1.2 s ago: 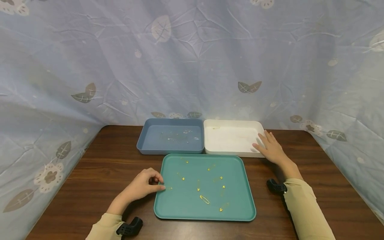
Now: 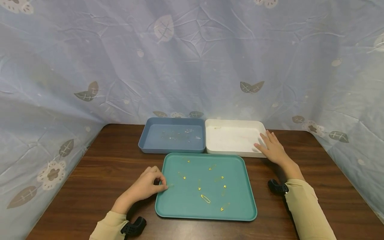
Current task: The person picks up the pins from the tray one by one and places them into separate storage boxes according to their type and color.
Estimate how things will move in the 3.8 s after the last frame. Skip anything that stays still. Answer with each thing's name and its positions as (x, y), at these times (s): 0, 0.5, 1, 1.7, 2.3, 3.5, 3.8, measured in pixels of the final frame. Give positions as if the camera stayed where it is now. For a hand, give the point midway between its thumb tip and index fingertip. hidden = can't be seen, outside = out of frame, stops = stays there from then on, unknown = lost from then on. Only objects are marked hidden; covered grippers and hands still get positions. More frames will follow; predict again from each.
gold safety pin: (169, 186) (173, 179) (177, 170) (186, 155) (200, 143) (221, 124) (224, 124)
left hand: (166, 187) (169, 180) (174, 171) (183, 156) (197, 144) (218, 124) (221, 124)

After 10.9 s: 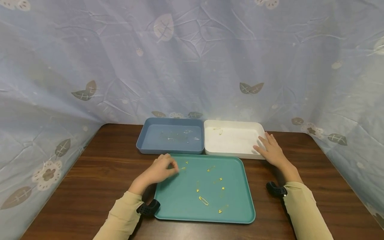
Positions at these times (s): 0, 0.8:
gold safety pin: (181, 169) (196, 154)
left hand: (178, 171) (192, 156)

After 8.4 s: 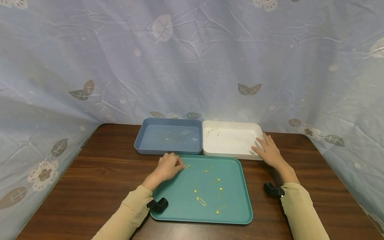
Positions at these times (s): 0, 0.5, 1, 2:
gold safety pin: (187, 166) (191, 162) (200, 153) (214, 125)
left hand: (183, 167) (187, 162) (196, 154) (210, 125)

